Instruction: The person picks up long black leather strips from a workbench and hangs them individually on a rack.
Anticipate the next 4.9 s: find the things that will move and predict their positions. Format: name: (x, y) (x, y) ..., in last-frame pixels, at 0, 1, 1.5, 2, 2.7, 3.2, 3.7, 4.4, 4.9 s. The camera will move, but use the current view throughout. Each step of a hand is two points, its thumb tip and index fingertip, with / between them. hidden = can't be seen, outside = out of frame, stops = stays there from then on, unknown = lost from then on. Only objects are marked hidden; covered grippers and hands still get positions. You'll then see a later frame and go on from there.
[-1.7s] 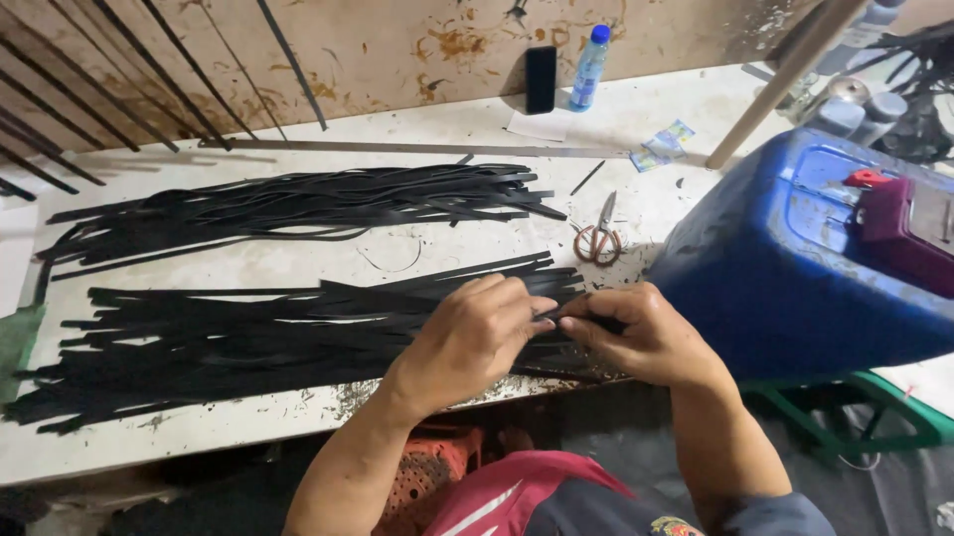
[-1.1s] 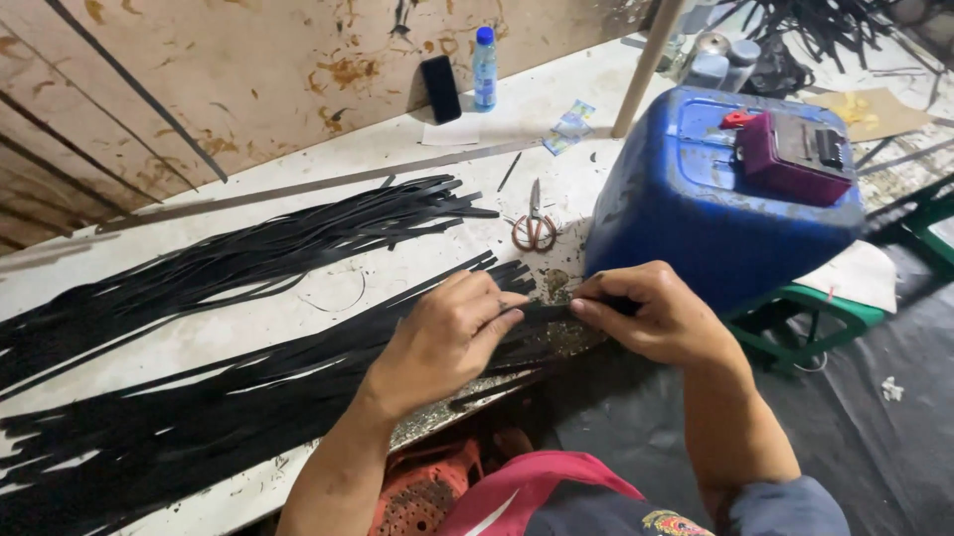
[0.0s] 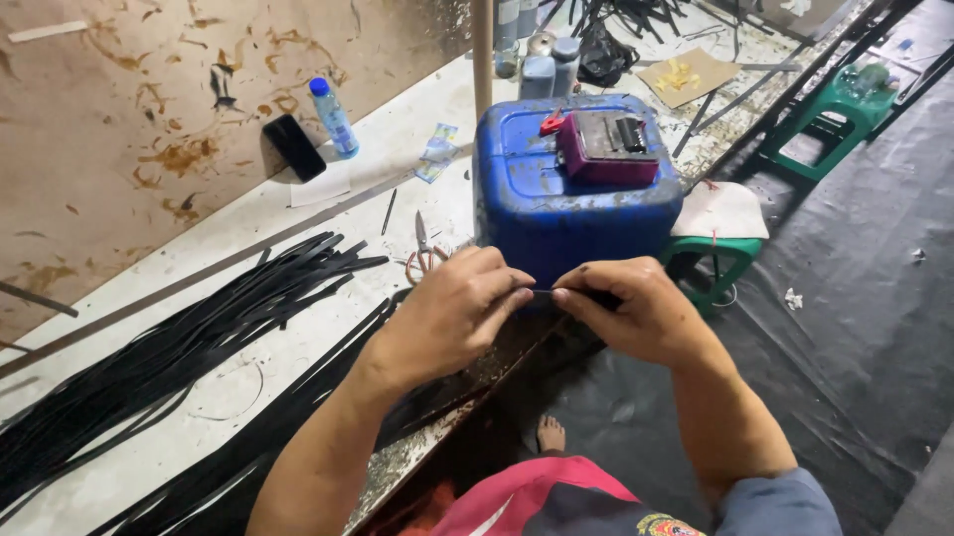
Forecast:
long black leather strip: (541, 293) (610, 145) (617, 135) (608, 127) (604, 135) (609, 136) (525, 126) (518, 127) (526, 121)
left hand: (522, 291)/(524, 289) (568, 142)/(567, 147) (590, 136)/(593, 137) (596, 126)/(604, 123) (597, 129)/(602, 129) (595, 134)/(602, 136) (618, 136)/(620, 145) (614, 147)/(632, 142) (617, 145)/(633, 140)
right hand: (560, 291)/(560, 300) (662, 151)/(661, 149) (655, 142)/(655, 141) (643, 125)/(641, 126) (629, 136)/(628, 137) (633, 137)/(635, 139) (658, 139)/(658, 143) (659, 136)/(658, 141) (659, 128)/(654, 135)

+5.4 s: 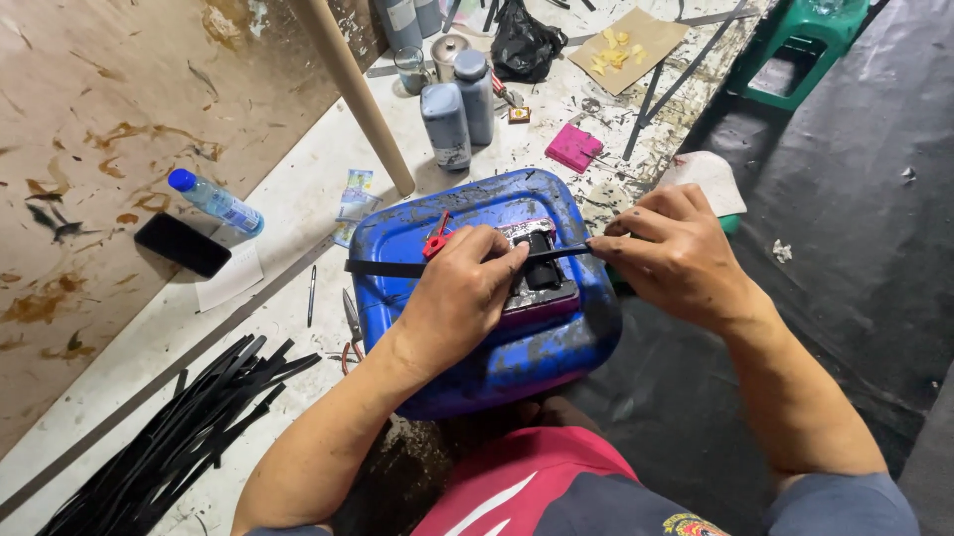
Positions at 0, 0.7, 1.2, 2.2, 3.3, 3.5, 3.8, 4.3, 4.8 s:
long black leather strip: (388, 270) (386, 274) (385, 278) (388, 279) (400, 282) (400, 280) (403, 285) (541, 252) (547, 251)
right hand: (601, 243)/(599, 249) (597, 247)/(596, 250) (594, 249)/(594, 250) (551, 250)/(550, 256) (552, 249)/(555, 256) (580, 246)/(582, 251) (557, 248)/(560, 253) (573, 245)/(574, 249) (578, 247)/(582, 248)

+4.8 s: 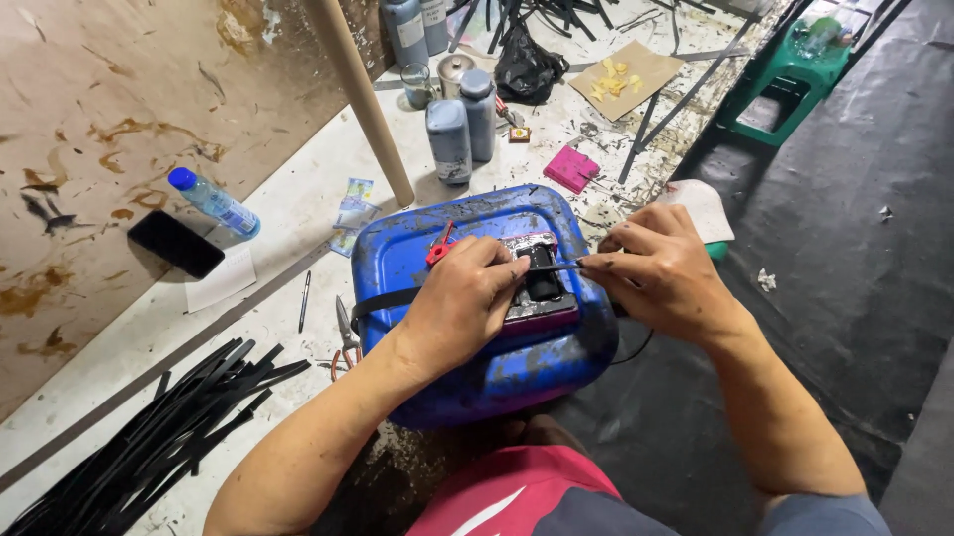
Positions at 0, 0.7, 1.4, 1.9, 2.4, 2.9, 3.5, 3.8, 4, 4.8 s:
right hand: (582, 266)/(586, 267) (558, 268)/(563, 268) (553, 263)/(559, 272) (551, 264)/(559, 270) (549, 266)/(554, 271) (552, 265)/(555, 268) (549, 265)/(554, 268) (588, 263)/(594, 265) (552, 266)/(557, 267) (578, 262)/(588, 265)

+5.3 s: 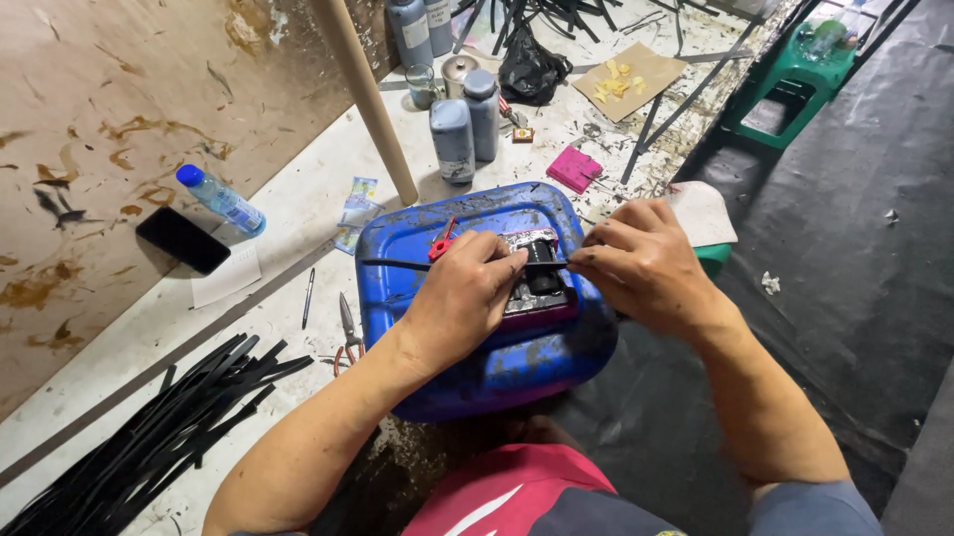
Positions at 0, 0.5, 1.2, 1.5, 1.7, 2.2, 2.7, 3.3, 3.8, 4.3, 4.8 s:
long black leather strip: (555, 265) (550, 267) (555, 261) (550, 263) (559, 264) (641, 338) (658, 350) (666, 348) (661, 272) (685, 360) outside
left hand: (518, 267)/(524, 268) (514, 271)/(522, 270) (508, 270)/(520, 269) (510, 269)/(529, 260) (520, 265)/(538, 262) (557, 257)/(577, 219) (579, 255)/(597, 220) (594, 257)/(614, 220) (623, 276)/(604, 286) (651, 349)/(643, 352) outside
right hand: (571, 261)/(581, 265) (566, 261)/(573, 265) (569, 257)/(576, 263) (561, 258)/(570, 265) (571, 257)/(580, 263) (612, 250)/(617, 257) (635, 253)/(638, 256) (653, 257)/(656, 259) (689, 285)/(694, 288) (721, 396)/(731, 390) outside

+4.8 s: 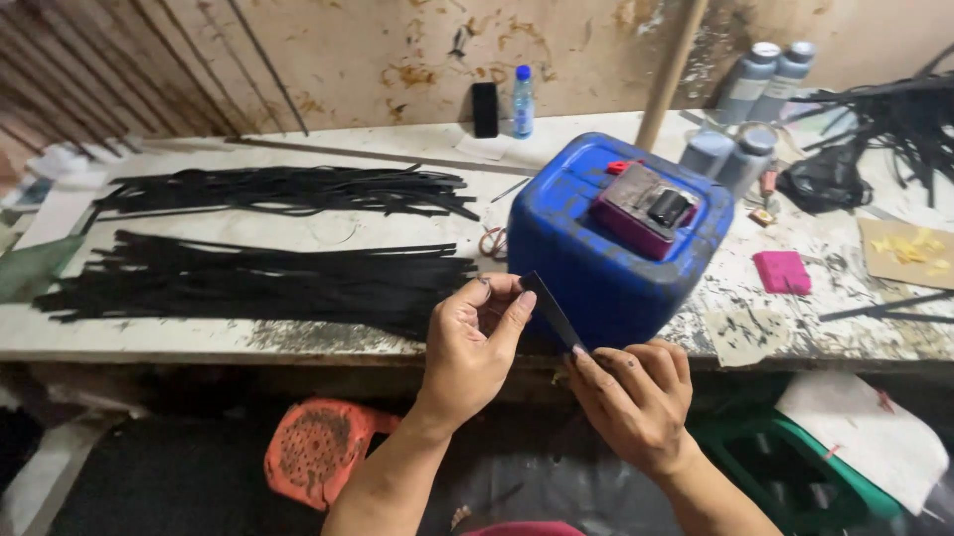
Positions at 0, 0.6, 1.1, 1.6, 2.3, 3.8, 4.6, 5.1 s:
long black leather strip: (556, 317) (337, 393) (255, 444) (228, 460) (135, 385) outside outside outside
left hand: (532, 298)/(530, 295) (263, 415)/(262, 427) (73, 534)/outside outside outside outside outside outside
right hand: (568, 357)/(575, 354) (398, 388)/(401, 391) (352, 406)/(360, 404) (352, 400)/(356, 397) (251, 337)/(261, 338) outside outside outside

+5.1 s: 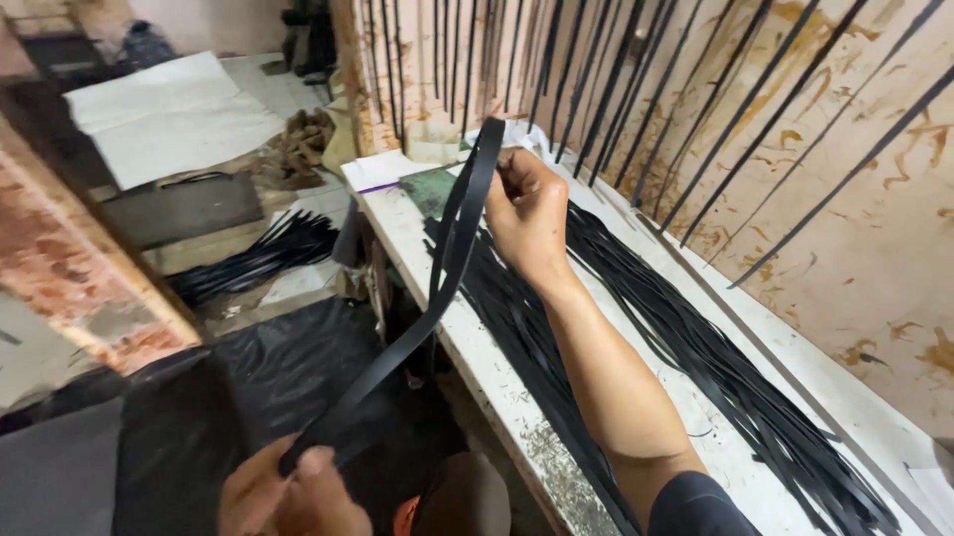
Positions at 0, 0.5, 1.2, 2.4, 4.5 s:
long black leather strip: (486, 149) outside hidden outside outside
left hand: (309, 453)/(328, 476) outside unknown
right hand: (485, 161)/(488, 185) outside outside (904, 115)/(911, 130) outside

